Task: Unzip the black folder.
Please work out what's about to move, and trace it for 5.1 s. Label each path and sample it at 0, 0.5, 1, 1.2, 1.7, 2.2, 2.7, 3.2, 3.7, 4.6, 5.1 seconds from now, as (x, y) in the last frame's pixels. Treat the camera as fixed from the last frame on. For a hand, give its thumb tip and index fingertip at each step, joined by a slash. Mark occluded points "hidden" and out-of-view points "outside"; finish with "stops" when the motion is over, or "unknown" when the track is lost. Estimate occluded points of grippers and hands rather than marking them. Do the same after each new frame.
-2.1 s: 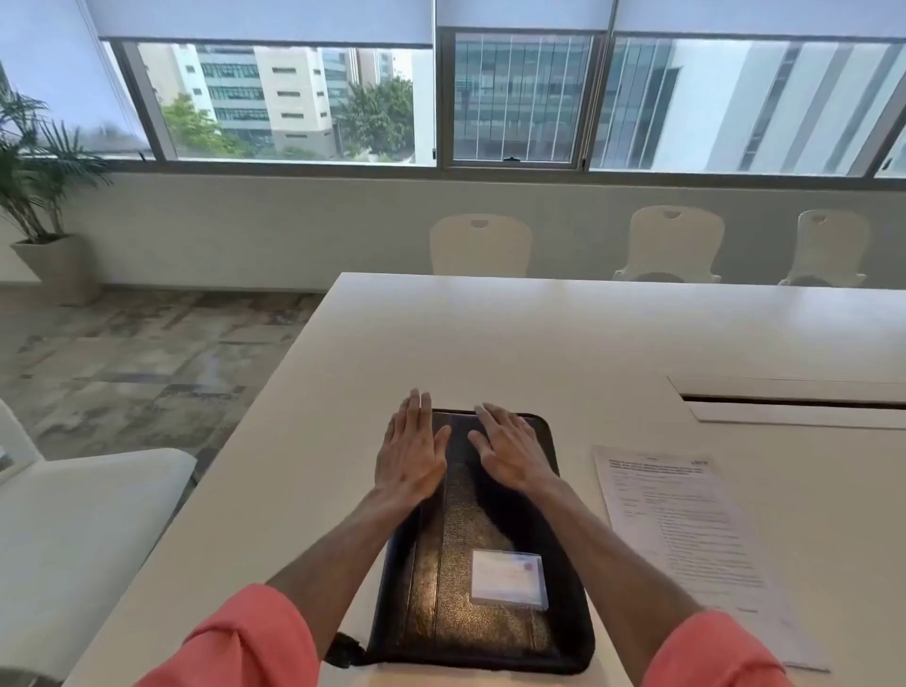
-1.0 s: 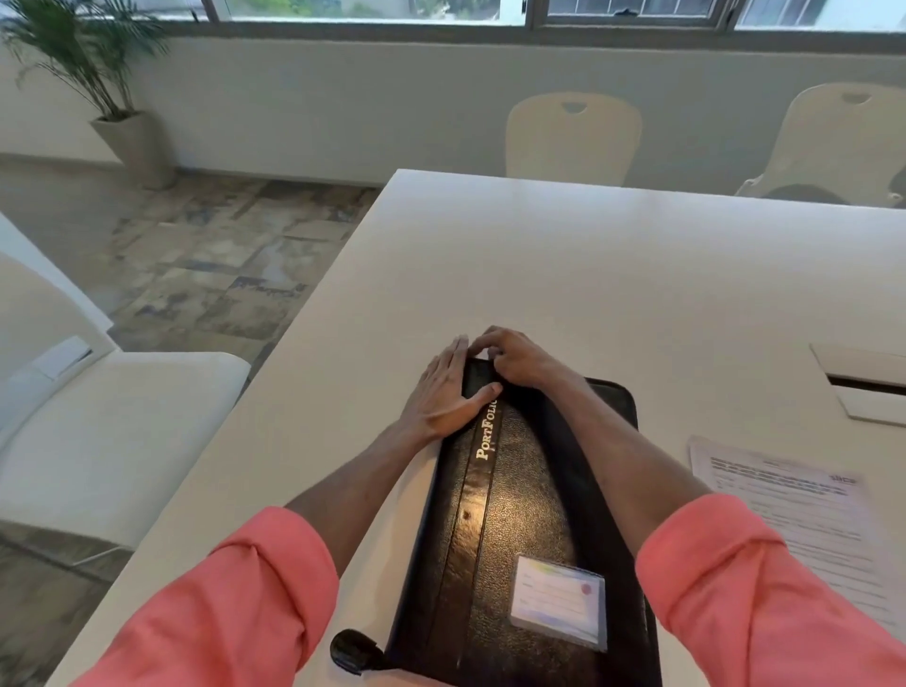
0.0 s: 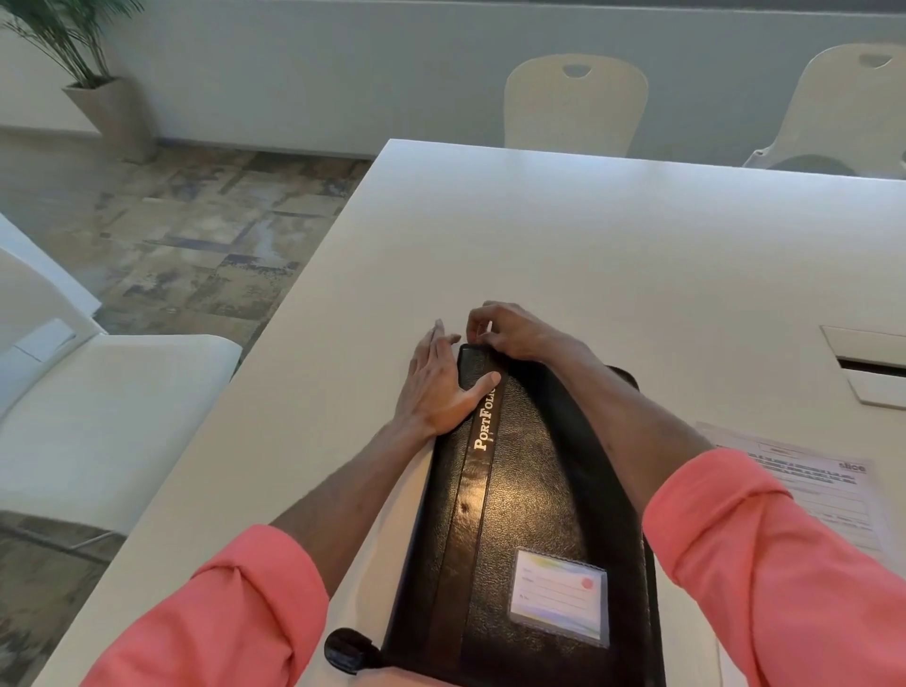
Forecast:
black zippered portfolio folder: (531, 507) (530, 509) (529, 506) (530, 504) (526, 505) (528, 507) (527, 503) (529, 502) (529, 512) (531, 527) (527, 529)
left hand: (498, 373)/(449, 327) (496, 372)/(481, 342) (490, 373)/(469, 347) (488, 374)/(470, 349) (487, 373)/(468, 341) (596, 448)/(589, 394) (599, 449)/(590, 396) (601, 456)/(582, 402) (515, 505)/(502, 440) (501, 541)/(473, 465) (472, 564)/(463, 472)
right hand: (480, 337)/(476, 341) (497, 338)/(496, 341) (531, 346)/(537, 349) (563, 350)/(567, 356) (641, 377)/(639, 379) (643, 391)/(643, 392) (657, 459)/(657, 460) (662, 551)/(662, 552) (670, 605)/(671, 609) outside outside

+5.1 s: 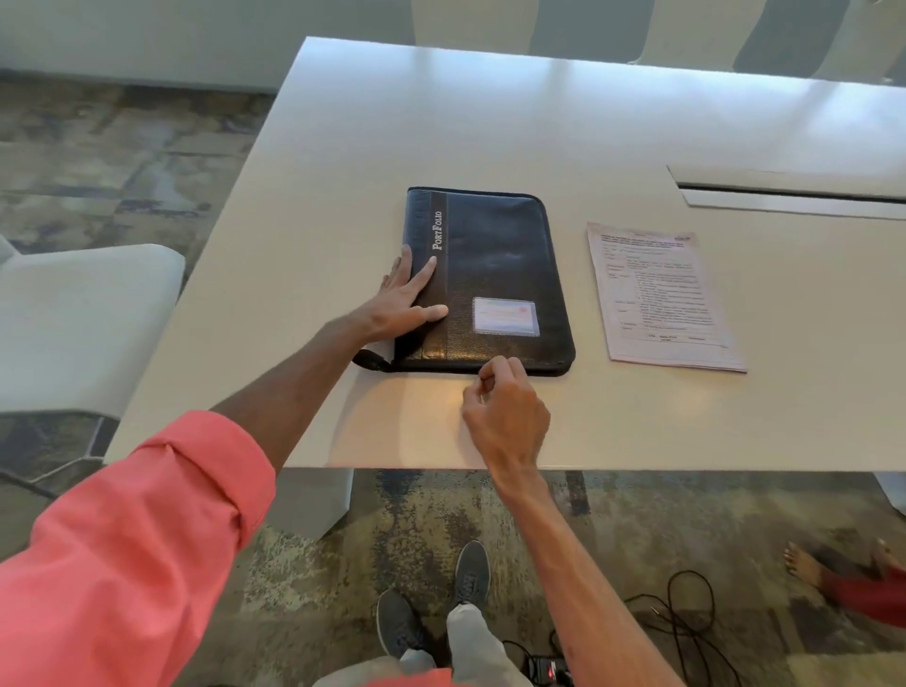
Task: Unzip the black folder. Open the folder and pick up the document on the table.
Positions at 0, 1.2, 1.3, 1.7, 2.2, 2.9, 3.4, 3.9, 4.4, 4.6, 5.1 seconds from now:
black zippered portfolio folder: (481, 276) (478, 278) (478, 276) (478, 276) (496, 280) (495, 268) (441, 262) (413, 277) (409, 283) stops
left hand: (447, 309)/(431, 258) (445, 309)/(428, 259) (446, 309)/(429, 259) (446, 306)/(428, 257) (466, 317)/(447, 261) (488, 200)/(474, 157) (388, 132)/(389, 80) (291, 213)/(277, 180) (338, 254)/(297, 230) (342, 248)/(299, 227) (497, 231)/(467, 198)
right hand: (476, 382)/(482, 381) (374, 389)/(380, 382) (375, 387)/(384, 386) (495, 322)/(498, 319) (568, 313)/(586, 306) (560, 197)/(541, 193) (404, 213)/(386, 157) (367, 258)/(368, 216) (428, 290)/(436, 256) (429, 288)/(436, 256) (538, 253)/(544, 229)

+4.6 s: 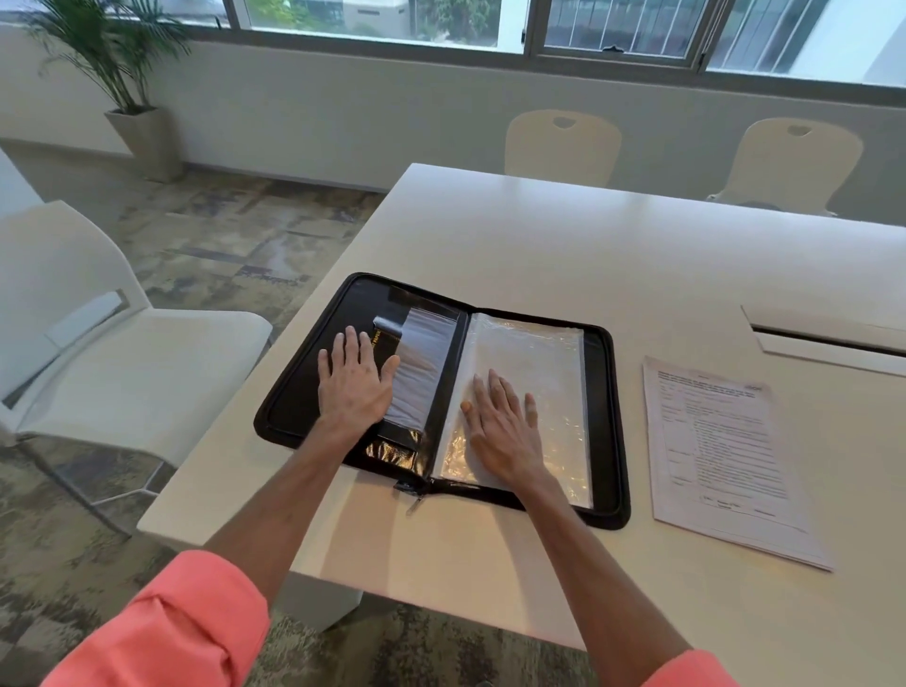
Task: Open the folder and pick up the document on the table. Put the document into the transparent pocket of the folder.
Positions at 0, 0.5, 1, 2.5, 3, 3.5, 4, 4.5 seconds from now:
printed paper document: (725, 456) (725, 456) (725, 456) (741, 408) (856, 343) (804, 354) (707, 322) (567, 300)
left hand: (393, 355)/(360, 330) (542, 359)/(518, 322) (684, 419)/(663, 375) (687, 374)/(643, 352) (767, 318)/(777, 306) (724, 354)/(734, 350) (635, 315)/(654, 313) (515, 297)/(527, 297)
right hand: (467, 404)/(480, 372) (583, 386)/(593, 360) (733, 425)/(750, 411) (801, 410)/(818, 410) (867, 356)/(878, 342) (801, 393)/(799, 385) (749, 336)/(730, 329) (607, 302)/(597, 302)

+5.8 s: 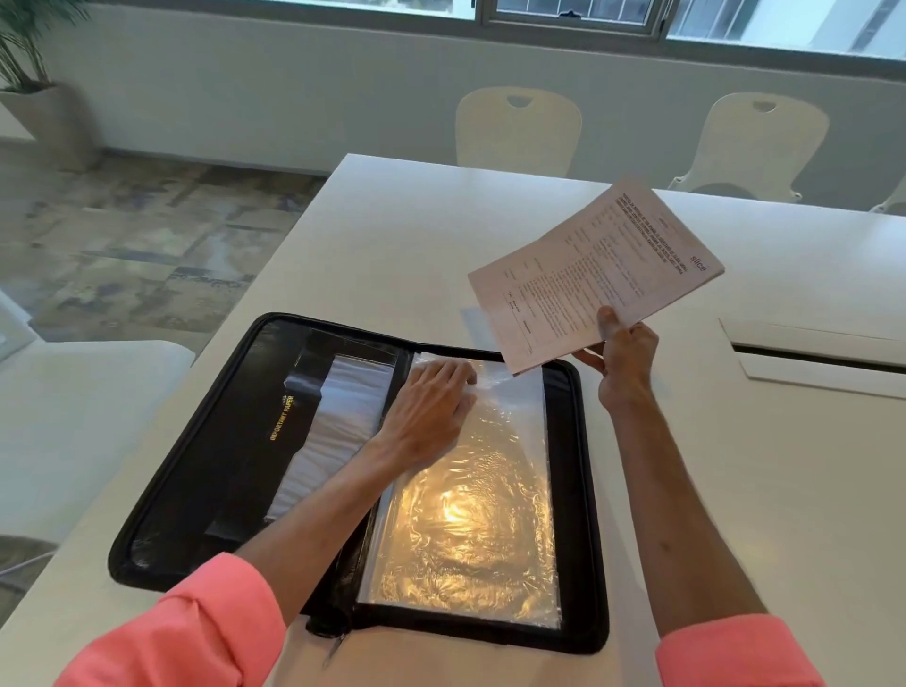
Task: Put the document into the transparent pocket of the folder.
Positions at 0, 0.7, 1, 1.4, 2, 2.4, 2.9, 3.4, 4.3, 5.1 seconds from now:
printed paper document: (595, 276) (565, 233) (554, 236) (564, 231) (580, 228) (551, 233) (519, 268) (519, 285) (510, 294) (494, 313)
left hand: (471, 393)/(471, 383) (470, 378)/(468, 372) (474, 387)/(471, 356) (480, 387)/(482, 373) (491, 393)/(500, 368) (481, 389)/(484, 372) (467, 374)/(469, 368) (442, 355)/(438, 353) (422, 343)/(424, 337) (479, 351)/(474, 349)
right hand: (600, 311)/(601, 302) (576, 270)/(573, 264) (566, 274)/(560, 270) (575, 269)/(570, 266) (590, 268)/(589, 263) (568, 273)/(563, 271) (552, 290)/(542, 290) (552, 297)/(546, 296) (542, 303)/(534, 302) (530, 311)/(525, 309)

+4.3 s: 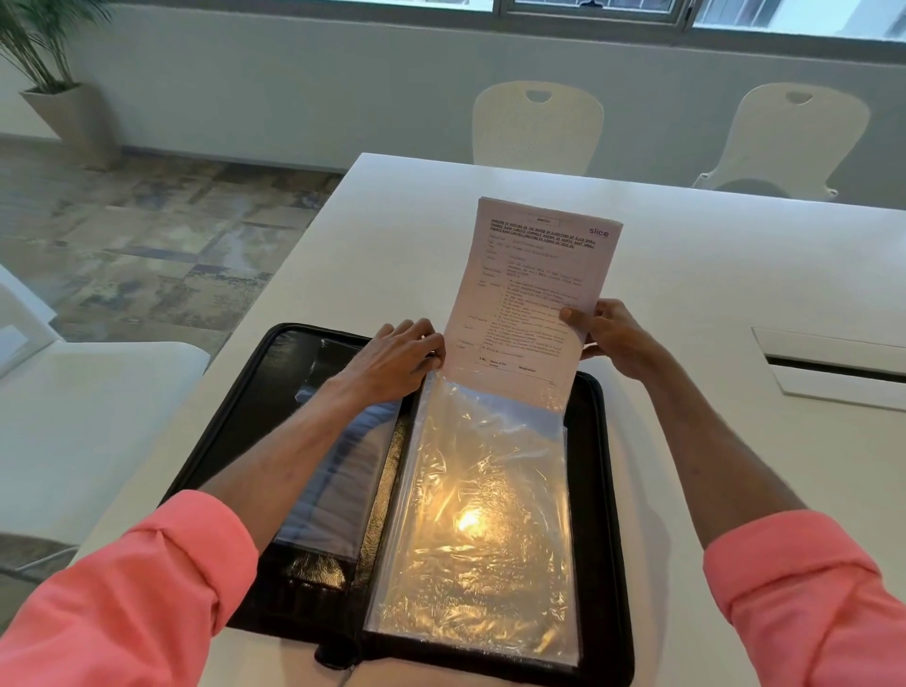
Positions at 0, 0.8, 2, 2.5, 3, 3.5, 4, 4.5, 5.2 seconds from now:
printed paper document: (529, 303) (513, 323) (503, 355) (497, 373) (496, 386) (499, 418) (492, 457) (489, 486) (488, 508)
left hand: (437, 354)/(439, 348) (497, 363)/(491, 361) (480, 370)/(473, 365) (477, 375)/(474, 366) (479, 373)/(476, 364) (480, 377)/(479, 362) (483, 366)/(482, 360) stops
right hand: (563, 313)/(554, 311) (550, 322)/(545, 318) (540, 325)/(535, 318) (542, 331)/(536, 326) (541, 317)/(532, 308) (534, 313)/(525, 330) (532, 353)/(525, 350) (496, 366)/(509, 376) (512, 378)/(510, 380)

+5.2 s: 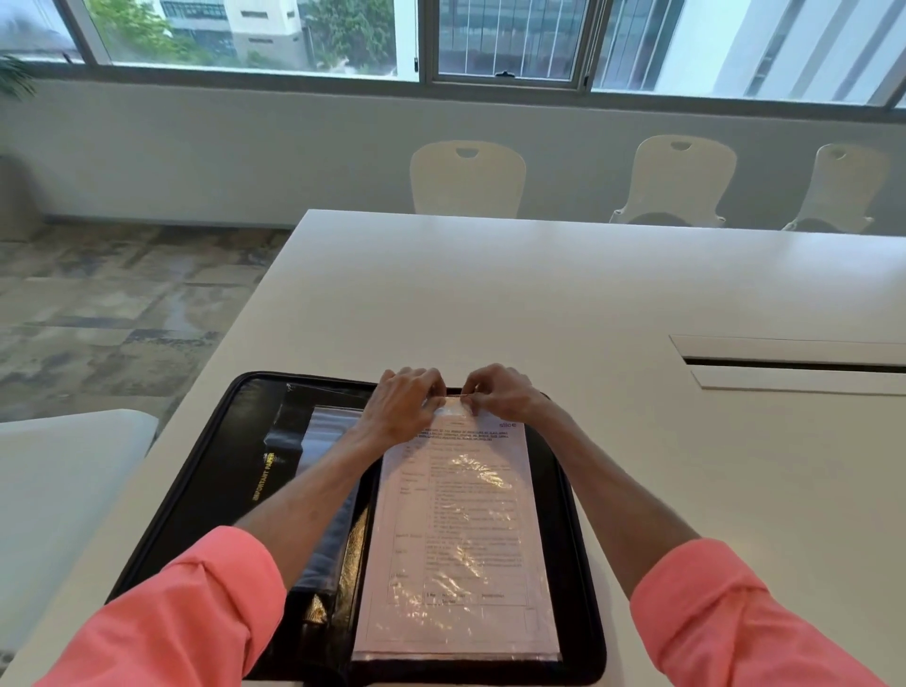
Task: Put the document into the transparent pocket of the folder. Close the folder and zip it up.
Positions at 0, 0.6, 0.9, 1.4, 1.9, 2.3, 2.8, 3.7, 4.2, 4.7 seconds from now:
black zippered portfolio folder: (361, 521) (361, 521) (361, 521) (363, 528) (342, 543) (373, 557) (467, 517) (477, 516) stops
left hand: (443, 394)/(440, 390) (384, 460)/(382, 434) (297, 490)/(293, 459) (170, 509)/(167, 481) (94, 463)/(139, 445) (254, 444)/(272, 394) (447, 502)/(456, 447) (468, 515)/(467, 463) (398, 564)/(407, 508) outside/(337, 669)
right hand: (469, 400)/(467, 402) (441, 443)/(426, 417) (358, 493)/(343, 451) (260, 516)/(271, 463) (244, 492)/(269, 450) (344, 403)/(330, 448) (527, 413)/(495, 432) (510, 507)/(537, 469) (469, 538)/(487, 495) (362, 683)/(371, 677)

